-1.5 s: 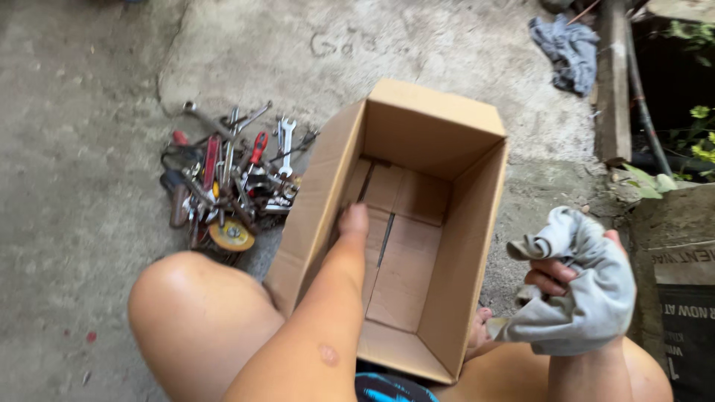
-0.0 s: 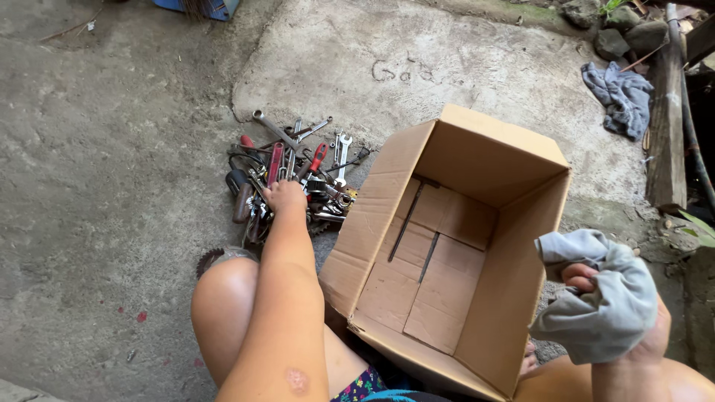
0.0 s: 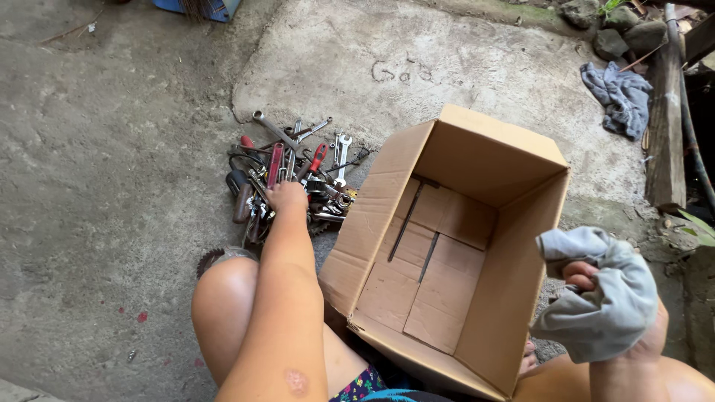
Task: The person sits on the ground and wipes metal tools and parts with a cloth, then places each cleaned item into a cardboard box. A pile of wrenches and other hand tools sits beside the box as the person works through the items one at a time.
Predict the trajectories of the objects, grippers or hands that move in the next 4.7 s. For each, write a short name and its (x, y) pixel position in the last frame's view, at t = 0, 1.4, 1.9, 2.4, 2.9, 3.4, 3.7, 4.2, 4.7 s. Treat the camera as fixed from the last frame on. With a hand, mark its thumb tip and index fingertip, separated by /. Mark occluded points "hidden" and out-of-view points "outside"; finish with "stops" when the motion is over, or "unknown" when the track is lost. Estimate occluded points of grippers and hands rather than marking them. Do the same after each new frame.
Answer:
light grey cloth: (601, 297) (563, 311) (586, 330) (527, 293) (535, 313) (486, 309) (522, 360) (505, 320) (521, 321)
rusty tubular socket wrench: (261, 190) (480, 268) (530, 301) (522, 269) (519, 285) (500, 263) (590, 307) (570, 288) (546, 271)
left hand: (294, 192)/(292, 191) (491, 271)/(482, 268) (527, 321)/(509, 300) (521, 276)/(507, 265) (522, 293)/(510, 285) (508, 275)/(489, 263) (574, 318)/(543, 300) (564, 294)/(536, 278) (540, 282)/(517, 276)
right hand: (623, 263)/(599, 250) (652, 315)/(619, 268) (677, 321)/(649, 284) (532, 298)/(553, 265) (569, 291)/(548, 284) (587, 293)/(588, 266) (586, 309)/(505, 279) (482, 331)/(460, 308) (533, 327)/(512, 286)

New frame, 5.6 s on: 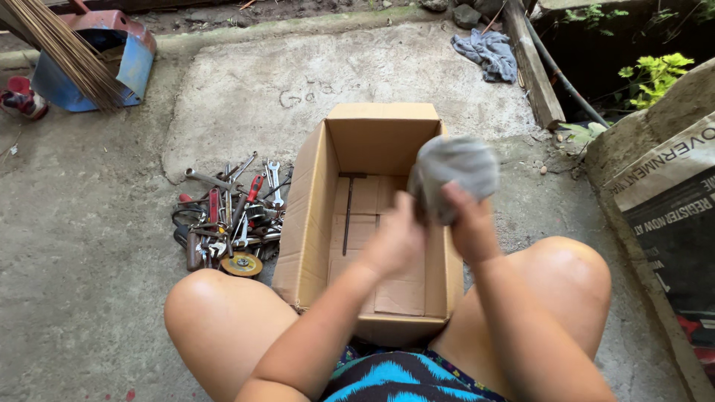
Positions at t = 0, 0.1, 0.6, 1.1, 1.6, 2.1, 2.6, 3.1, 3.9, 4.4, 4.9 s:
light grey cloth: (456, 173) (470, 181) (486, 183) (469, 174) (486, 193) (483, 205) (445, 239) (424, 232) (450, 219) (464, 194) (477, 204)
rusty tubular socket wrench: (421, 208) (439, 214) (451, 238) (413, 223) (464, 211) (462, 200) (440, 248) (415, 247) (405, 214) (425, 222) (447, 240)
left hand: (424, 218)/(410, 195) (442, 241)/(431, 213) (457, 268)/(461, 254) (417, 241)/(411, 225) (457, 251)/(455, 206) (446, 231)/(422, 183) (418, 207)/(423, 191) (410, 196)/(406, 190) (378, 184)/(368, 189) (411, 235)/(420, 225) (435, 247)/(456, 258)
right hand: (448, 184)/(460, 161) (450, 181)/(457, 171) (468, 192)/(460, 180) (453, 176)/(463, 165) (465, 188)/(458, 195) (458, 188)/(456, 197) (453, 207)/(419, 237) (389, 263)/(398, 251) (439, 199)/(432, 204) (486, 174)/(463, 172) (494, 180)/(466, 196)

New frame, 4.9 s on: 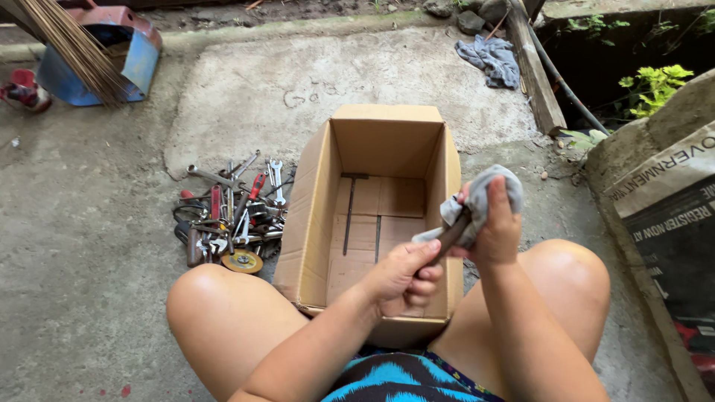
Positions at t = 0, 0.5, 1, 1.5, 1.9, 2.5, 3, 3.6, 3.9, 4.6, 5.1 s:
light grey cloth: (480, 201) (475, 202) (480, 215) (527, 175) (455, 184) (481, 181) (468, 198) (420, 207) (442, 189) (451, 192) (414, 279)
rusty tubular socket wrench: (449, 237) (445, 232) (459, 234) (417, 199) (441, 212) (436, 209) (438, 227) (408, 235) (424, 228) (445, 206) (414, 260)
left hand: (437, 244)/(458, 255) (440, 246)/(440, 234) (444, 248)/(446, 255) (418, 211)/(420, 204) (444, 232)/(435, 216) (420, 228)/(439, 233) (436, 239)/(436, 226) (427, 253)/(409, 193) (424, 257)/(408, 206) (440, 247)/(430, 209) (415, 229)/(435, 210)
right hand: (497, 178)/(469, 193) (485, 175)/(469, 191) (505, 177)/(483, 199) (565, 160)/(516, 147) (444, 181)/(466, 166) (522, 164)/(470, 163) (461, 182)/(458, 182) (398, 244)/(395, 223) (454, 180)/(452, 188) (442, 178)/(434, 178) (400, 269)/(391, 265)

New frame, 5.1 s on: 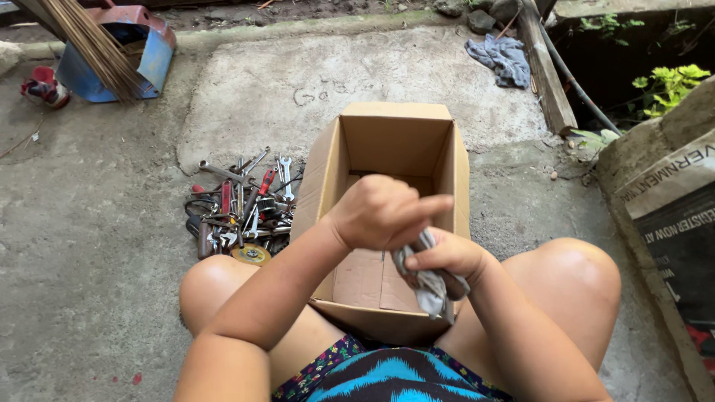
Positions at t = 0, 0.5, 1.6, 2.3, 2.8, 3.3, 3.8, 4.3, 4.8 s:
light grey cloth: (425, 274) (418, 282) (423, 199) (450, 205) (469, 190) (469, 192) (481, 201) (409, 231) (456, 277)
rusty tubular socket wrench: (425, 255) (412, 265) (419, 196) (444, 218) (444, 224) (435, 224) (439, 215) (404, 237) (422, 276)
left hand: (427, 223)/(447, 204) (411, 251)/(405, 243) (415, 221)/(414, 198) (445, 239)/(443, 212) (431, 222)/(447, 229) (418, 222)/(444, 229) (417, 225)/(423, 218) (418, 241)/(416, 254) (419, 281)/(424, 273)
right hand: (410, 264)/(402, 260) (398, 281)/(394, 273) (434, 188)/(419, 174) (450, 182)/(448, 193) (469, 172)/(475, 173) (452, 177)/(464, 179) (478, 184)/(490, 174) (395, 272)/(397, 215) (438, 305)/(415, 288)

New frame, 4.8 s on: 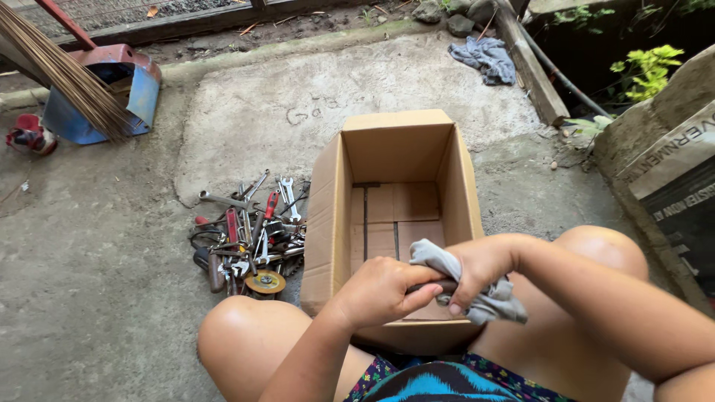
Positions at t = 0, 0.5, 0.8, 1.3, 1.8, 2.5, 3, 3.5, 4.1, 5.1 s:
light grey cloth: (469, 285) (437, 231) (508, 190) (399, 213) (418, 212) (500, 173) (451, 199) (468, 196) (464, 202) (460, 179)
rusty tubular socket wrench: (436, 287) (409, 238) (364, 188) (422, 209) (429, 210) (394, 183) (427, 234) (427, 220) (434, 224) (399, 198)
left hand: (435, 293)/(438, 284) (402, 237)/(408, 236) (342, 208)/(357, 205) (411, 237)/(407, 217) (415, 241)/(414, 219) (370, 211)/(386, 209) (426, 247)/(420, 230) (410, 226)/(413, 246) (422, 240)/(414, 233) (388, 216)/(397, 217)
right hand: (456, 315)/(429, 299) (435, 216)/(437, 207) (513, 185)/(496, 172) (421, 207)/(403, 209) (416, 210)/(412, 193) (514, 168)/(503, 163) (451, 186)/(459, 181) (457, 189)/(462, 174) (457, 187)/(456, 182) (466, 178)/(468, 154)

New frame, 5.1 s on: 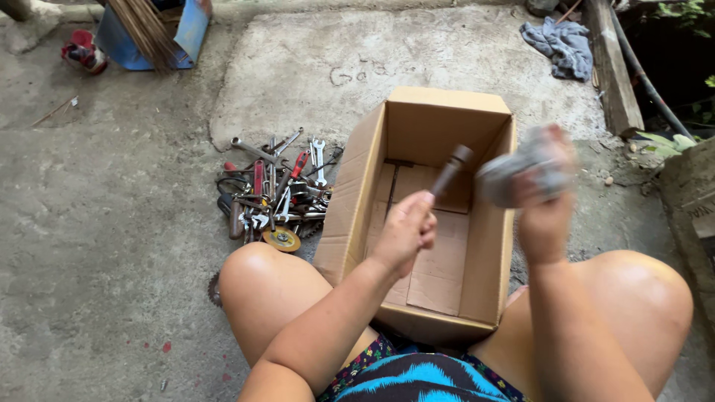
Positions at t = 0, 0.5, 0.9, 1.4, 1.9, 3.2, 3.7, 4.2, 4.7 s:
light grey cloth: (523, 174) (508, 181) (467, 205) (458, 208) (457, 223) (490, 190) (540, 175) (480, 195) (485, 196)
rusty tubular socket wrench: (444, 181) (468, 217) (441, 220) (450, 177) (456, 221) (450, 215) (451, 194) (448, 215) (464, 237)
left hand: (427, 198)/(437, 200) (458, 233)/(463, 219) (450, 224)/(458, 228) (446, 229)/(439, 177) (433, 204)/(428, 177) (447, 224)/(430, 219) (431, 203)/(451, 223) (457, 226)/(443, 225) (454, 220)/(471, 246)
right hand: (532, 174)/(540, 147) (513, 160)/(514, 166) (456, 207)/(461, 195) (487, 183)/(458, 174) (459, 195)/(449, 201) (483, 177)/(487, 168) (569, 161)/(539, 137) (478, 177)/(483, 176) (490, 176)/(487, 157)

